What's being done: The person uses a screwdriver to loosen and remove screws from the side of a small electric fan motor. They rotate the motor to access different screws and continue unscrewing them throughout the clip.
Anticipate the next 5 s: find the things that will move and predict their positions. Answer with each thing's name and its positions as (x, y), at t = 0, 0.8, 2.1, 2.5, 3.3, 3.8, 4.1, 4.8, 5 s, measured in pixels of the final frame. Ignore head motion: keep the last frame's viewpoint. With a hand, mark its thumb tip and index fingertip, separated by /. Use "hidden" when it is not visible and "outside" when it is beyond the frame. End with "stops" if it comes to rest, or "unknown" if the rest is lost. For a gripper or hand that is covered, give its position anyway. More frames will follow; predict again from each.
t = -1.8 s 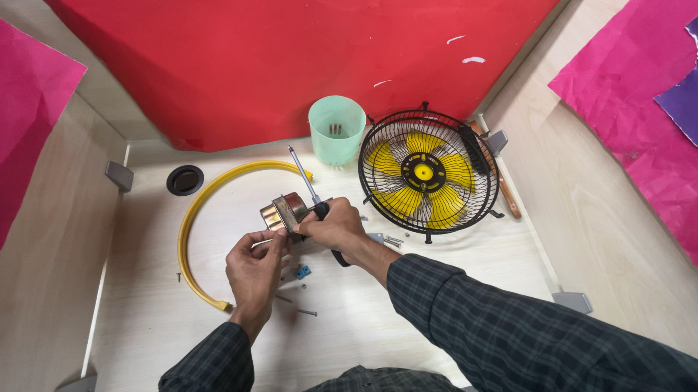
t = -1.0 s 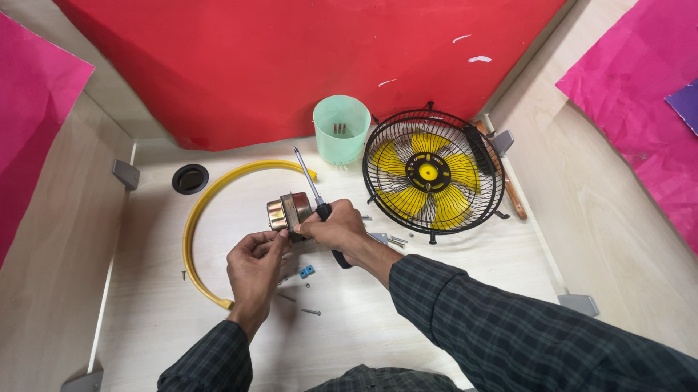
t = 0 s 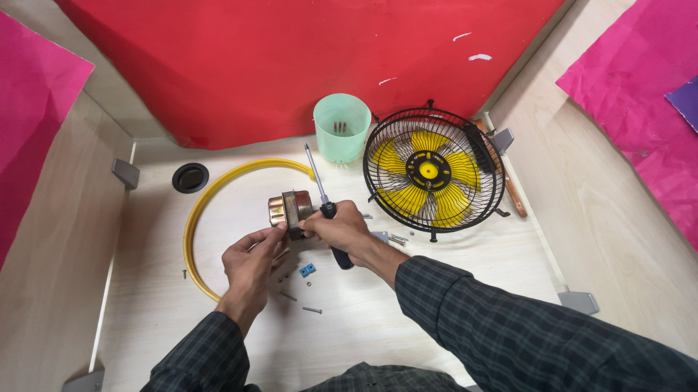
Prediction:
black-handled screwdriver: (328, 208) (321, 209) (319, 207) (321, 207) (319, 208) (318, 208) (330, 213) (349, 238) (350, 234)
left hand: (282, 231)/(276, 234) (280, 235)/(277, 235) (279, 227)/(276, 232) (280, 231)/(277, 230) (282, 234)/(280, 226) (281, 234)/(280, 228) (297, 238)/(277, 225) (292, 232)/(276, 227) (291, 233)/(275, 228)
right hand: (303, 226)/(310, 230) (296, 226)/(305, 234) (297, 226)/(308, 233) (300, 226)/(311, 233) (298, 227)/(308, 235) (298, 226)/(308, 233) (310, 228)/(325, 235) (352, 251)/(359, 248) (351, 248)/(359, 244)

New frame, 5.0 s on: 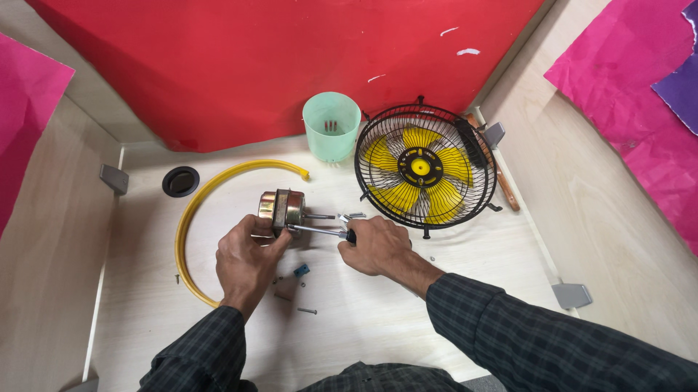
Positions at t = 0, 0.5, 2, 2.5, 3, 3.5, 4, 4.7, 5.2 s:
left hand: (287, 235)/(271, 231) (285, 236)/(270, 230) (280, 236)/(259, 219) (267, 229)/(254, 222) (265, 233)/(255, 223) stops
right hand: (347, 247)/(355, 244) (348, 246)/(355, 242) (348, 243)/(351, 227) (346, 240)/(345, 228) stops

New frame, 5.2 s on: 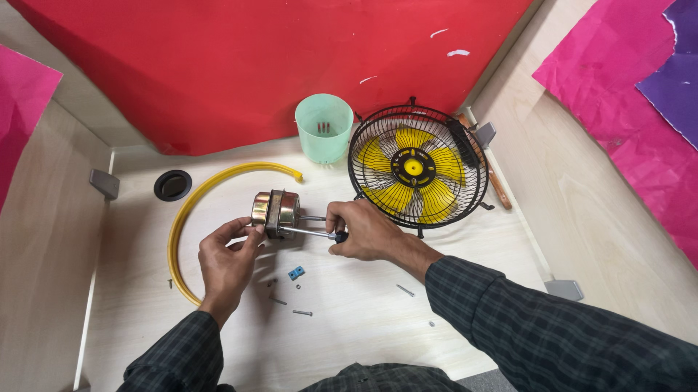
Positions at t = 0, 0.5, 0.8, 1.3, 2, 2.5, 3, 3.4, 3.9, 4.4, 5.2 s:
metal fan motor: (276, 213) (276, 215) (276, 215) (276, 215) (270, 210) (263, 221) (262, 222) (262, 223) (253, 228) stops
black-handled screwdriver: (335, 235) (344, 244) (342, 251) (344, 245) (351, 236) (352, 236) (351, 241) (352, 247) (365, 233) (355, 232) (335, 232)
left hand: (260, 231)/(251, 221) (251, 242)/(245, 235) (274, 293)/(268, 277) (265, 260)/(251, 247) (283, 216)/(251, 206) (249, 215)/(250, 231) (243, 223)/(242, 229) (261, 238)/(238, 238) (242, 242)/(229, 240) (251, 246)/(242, 245) (259, 233)/(247, 236)
right hand: (331, 252)/(333, 231) (342, 261)/(333, 256) (345, 268)/(341, 266) (342, 260)/(342, 260) (344, 254)/(344, 254) (342, 250)/(344, 253) (344, 260)/(342, 259) (341, 265)/(341, 265) (355, 249)/(357, 242) (348, 242)/(353, 247) (308, 243)/(308, 240)

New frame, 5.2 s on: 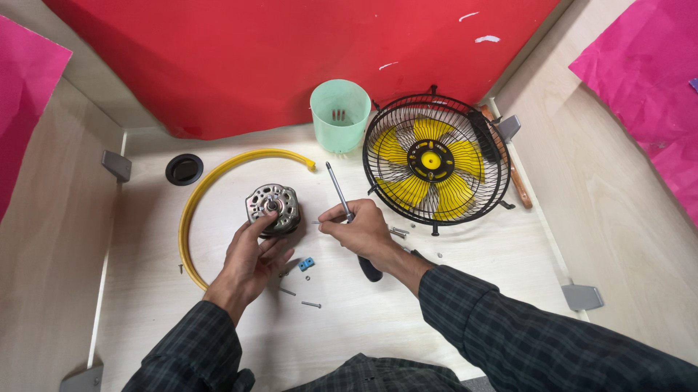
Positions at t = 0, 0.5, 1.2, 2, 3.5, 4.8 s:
metal fan motor: (273, 209) (281, 210) (282, 210) (296, 208) stops
black-handled screwdriver: (350, 219) (331, 226) (325, 225) (353, 236) (344, 219) (341, 217)
left hand: (275, 215)/(263, 218) (279, 217)/(261, 226) (282, 209)/(287, 235) (303, 209)/(273, 214) (282, 229)/(280, 227) (288, 230)/(287, 227)
right hand: (323, 229)/(323, 225) (299, 233)/(302, 232) (309, 230)/(301, 227) (335, 240)/(313, 225) (306, 219)/(312, 222) (302, 222)/(308, 224)

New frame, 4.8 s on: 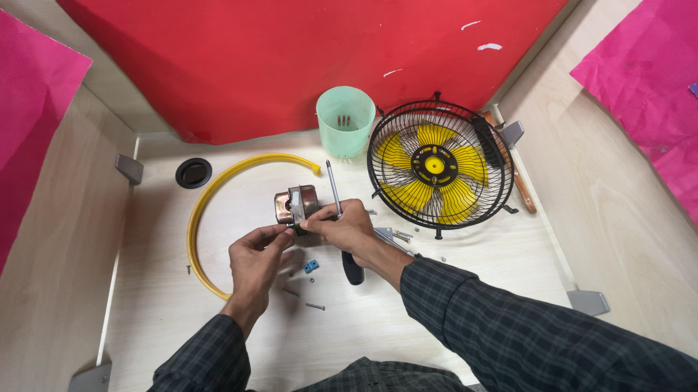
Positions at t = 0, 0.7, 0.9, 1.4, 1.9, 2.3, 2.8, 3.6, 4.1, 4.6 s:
black-handled screwdriver: (341, 221) (338, 219) (337, 219) (339, 220) (339, 220) (339, 220) (338, 218) (339, 219) (347, 222) (364, 233)
left hand: (290, 234)/(289, 231) (287, 230)/(284, 235) (284, 229)/(282, 236) (287, 231)/(291, 234) (286, 226)/(286, 228) (284, 230)/(285, 229) (285, 227)/(282, 229) (288, 235)/(283, 228) (281, 230)/(281, 228) (312, 228)/(289, 222)
right hand: (303, 226)/(309, 228) (302, 226)/(309, 227) (303, 227)/(309, 227) (302, 227)/(309, 228) (303, 227)/(310, 228) (303, 227)/(309, 227) (302, 226)/(308, 226) (302, 226)/(308, 226) (308, 217)/(327, 230) (359, 238)/(348, 221)

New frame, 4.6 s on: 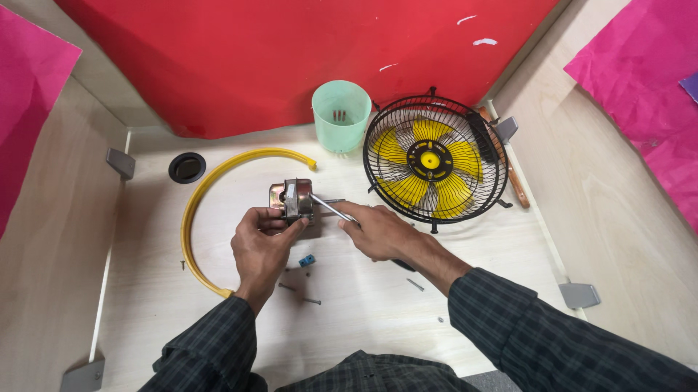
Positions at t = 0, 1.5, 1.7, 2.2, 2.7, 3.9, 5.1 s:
black-handled screwdriver: (359, 226) (355, 226) (356, 219) (353, 225) (351, 229) (351, 230) (323, 206)
left hand: (307, 221)/(282, 216) (295, 225)/(276, 212) (295, 227)/(270, 211) (295, 226)/(269, 212) (291, 227)/(267, 212) (264, 222)/(255, 216) (285, 226)/(272, 223)
right hand: (354, 231)/(343, 214) (374, 243)/(347, 211) (367, 227)/(356, 209) (362, 240)/(357, 215) (357, 252)/(359, 224) (357, 245)/(361, 235) (302, 218)/(309, 224)

